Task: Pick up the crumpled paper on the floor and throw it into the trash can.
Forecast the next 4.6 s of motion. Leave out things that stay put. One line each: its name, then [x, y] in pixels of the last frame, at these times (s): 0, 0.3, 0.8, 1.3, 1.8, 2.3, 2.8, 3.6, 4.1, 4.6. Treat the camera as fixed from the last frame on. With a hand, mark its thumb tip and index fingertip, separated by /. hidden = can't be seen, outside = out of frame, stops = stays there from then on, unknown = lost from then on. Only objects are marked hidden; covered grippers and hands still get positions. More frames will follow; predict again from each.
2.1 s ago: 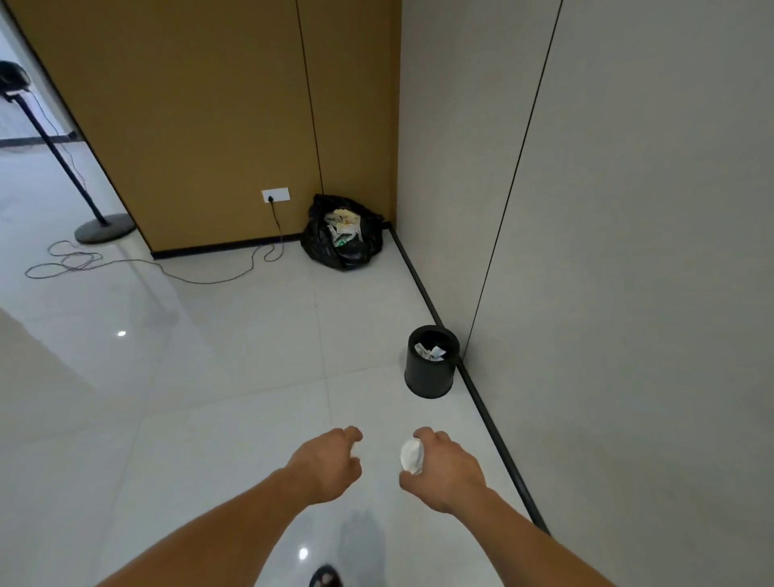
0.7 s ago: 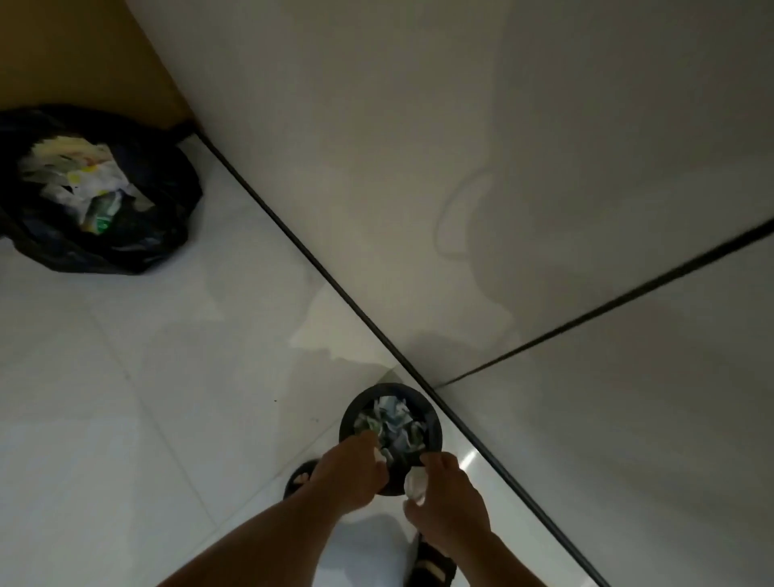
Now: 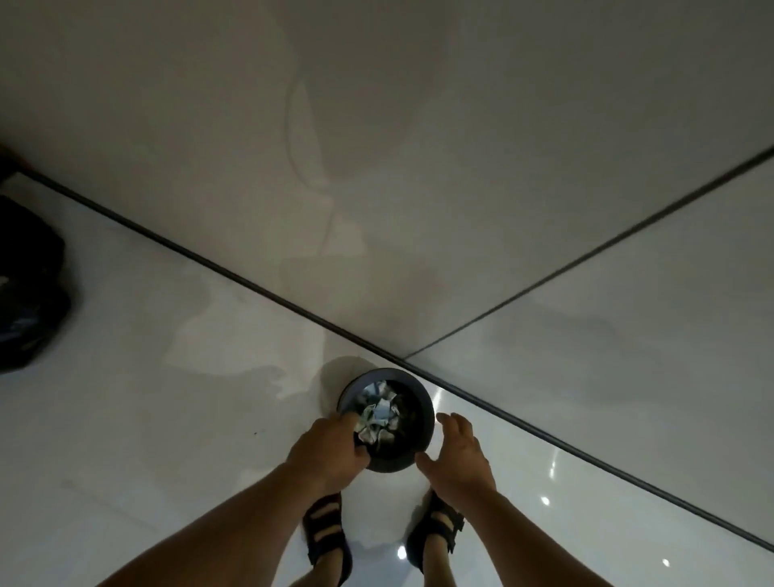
left hand: [367, 443]/[358, 414] [497, 494]/[484, 440] outside unknown
right hand: [416, 452]/[437, 412] [501, 556]/[542, 494] outside unknown

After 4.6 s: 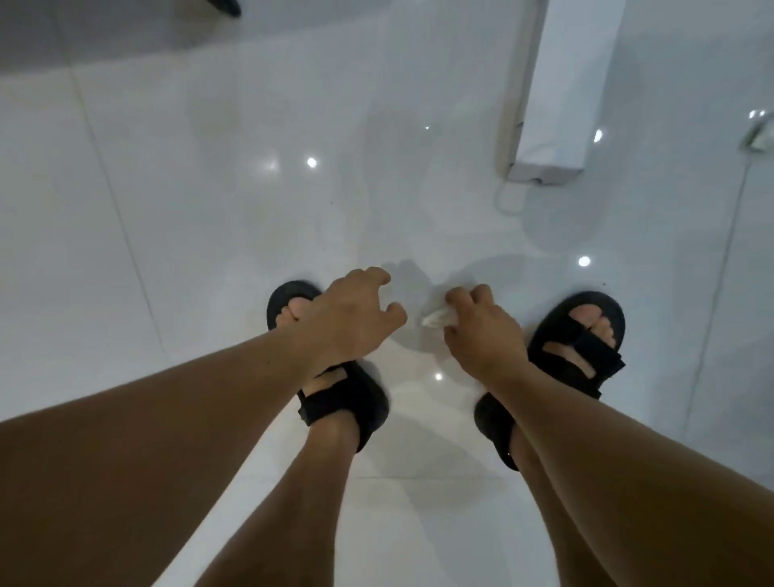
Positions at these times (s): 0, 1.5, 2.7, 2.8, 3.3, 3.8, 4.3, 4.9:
small white crumpled paper: [439, 318] hidden hidden hidden hidden outside outside outside
long white cardboard box: [566, 79] hidden hidden hidden hidden outside outside outside

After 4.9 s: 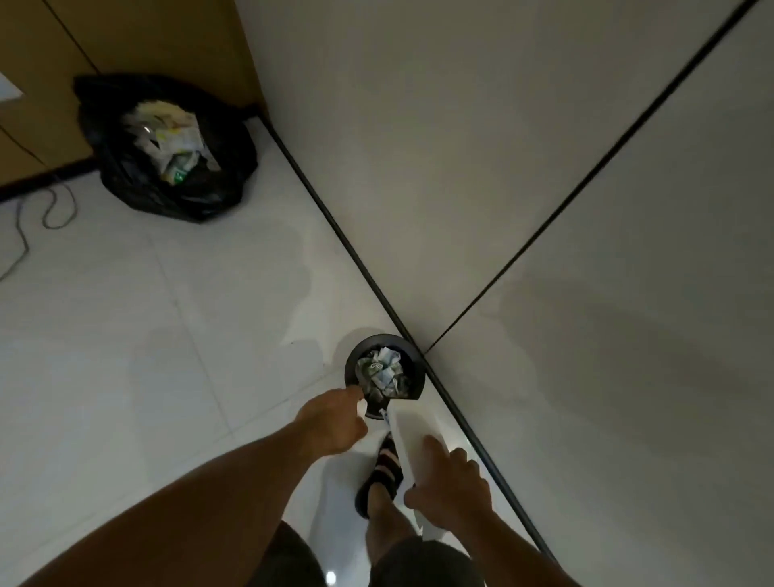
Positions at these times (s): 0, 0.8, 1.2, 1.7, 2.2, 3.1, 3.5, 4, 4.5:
long white cardboard box: [416, 454] [376, 364] [376, 364] [376, 364] hidden hidden hidden hidden hidden
left hand: [361, 420]/[359, 398] [359, 384]/[355, 366] [356, 359]/[354, 336] [420, 456]/[426, 415] outside unknown
right hand: [398, 490]/[427, 439] [392, 381]/[411, 361] [383, 369]/[413, 348] [440, 502]/[490, 480] outside unknown

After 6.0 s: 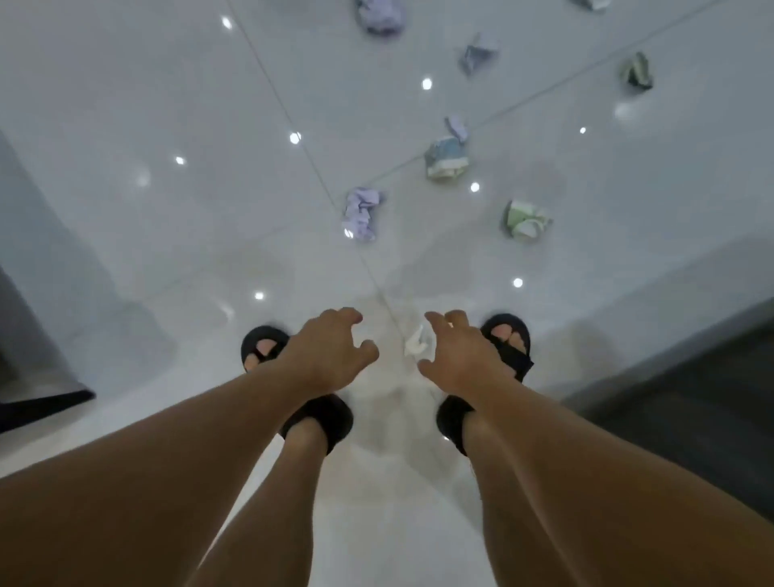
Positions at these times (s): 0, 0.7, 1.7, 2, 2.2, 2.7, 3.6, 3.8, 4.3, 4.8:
small white crumpled paper: [418, 343] [366, 301] [151, 293] outside hidden hidden hidden hidden hidden outside
crumpled purple paper: [362, 213] [362, 213] [287, 266] outside hidden hidden hidden hidden hidden outside
left hand: [375, 339]/[359, 308] [372, 312]/[369, 281] [118, 294]/[122, 250] unknown
right hand: [422, 357]/[431, 310] [352, 303]/[363, 305] [275, 291]/[256, 228] outside unknown

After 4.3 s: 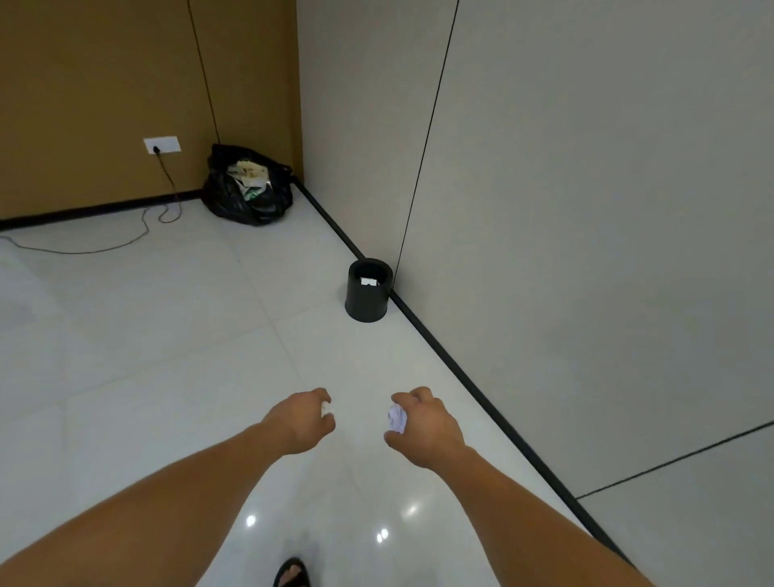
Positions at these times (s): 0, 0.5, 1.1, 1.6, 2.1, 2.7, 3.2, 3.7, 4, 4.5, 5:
small white crumpled paper: [327, 409] [350, 278] [355, 210] [369, 199] hidden hidden hidden hidden hidden hidden hidden
crumpled purple paper: [398, 418] [388, 297] [385, 235] [385, 226] [377, 275] [382, 277] [382, 277] hidden hidden hidden hidden
left hand: [332, 411]/[327, 397] [354, 277]/[351, 273] [358, 208]/[356, 210] [371, 198]/[369, 200] [368, 252]/[365, 253] [367, 220]/[365, 221] [403, 211]/[414, 214] [396, 276]/[423, 287] [392, 341]/[423, 360] [474, 545]/outside outside
right hand: [390, 432]/[393, 395] [383, 295]/[387, 280] [377, 224]/[383, 218] [378, 208]/[386, 205] [371, 260]/[376, 258] [374, 231]/[386, 232] [403, 217]/[424, 224] [379, 295]/[402, 319] [375, 361]/[393, 399] [415, 548]/outside outside

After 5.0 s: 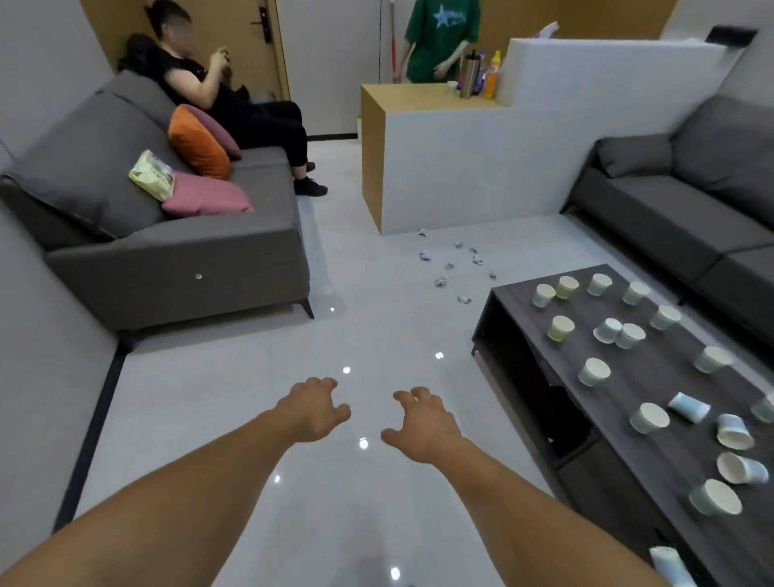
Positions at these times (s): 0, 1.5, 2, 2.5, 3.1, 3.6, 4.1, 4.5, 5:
crushed green and white paper cup: [464, 299] [464, 299] [464, 299] [464, 299] [463, 299] [444, 271] [423, 286] [420, 277] [402, 221]
crushed blue and white paper cup: [440, 282] [440, 282] [440, 282] [440, 282] [440, 282] [440, 282] [439, 284] [441, 281] [426, 228]
left hand: [349, 405]/[332, 378] [455, 190]/[448, 190] [479, 176]/[473, 179] [476, 212]/[468, 215] [448, 285]/[441, 287] [448, 267]/[439, 267] [425, 284]/[419, 283] [423, 274]/[415, 274] [405, 217]/[394, 217]
right hand: [383, 430]/[398, 391] [470, 204]/[479, 201] [488, 189]/[498, 189] [489, 227]/[493, 228] [465, 300]/[467, 294] [446, 272]/[446, 268] [445, 286]/[437, 279] [442, 279]/[438, 277] [426, 226]/[420, 225]

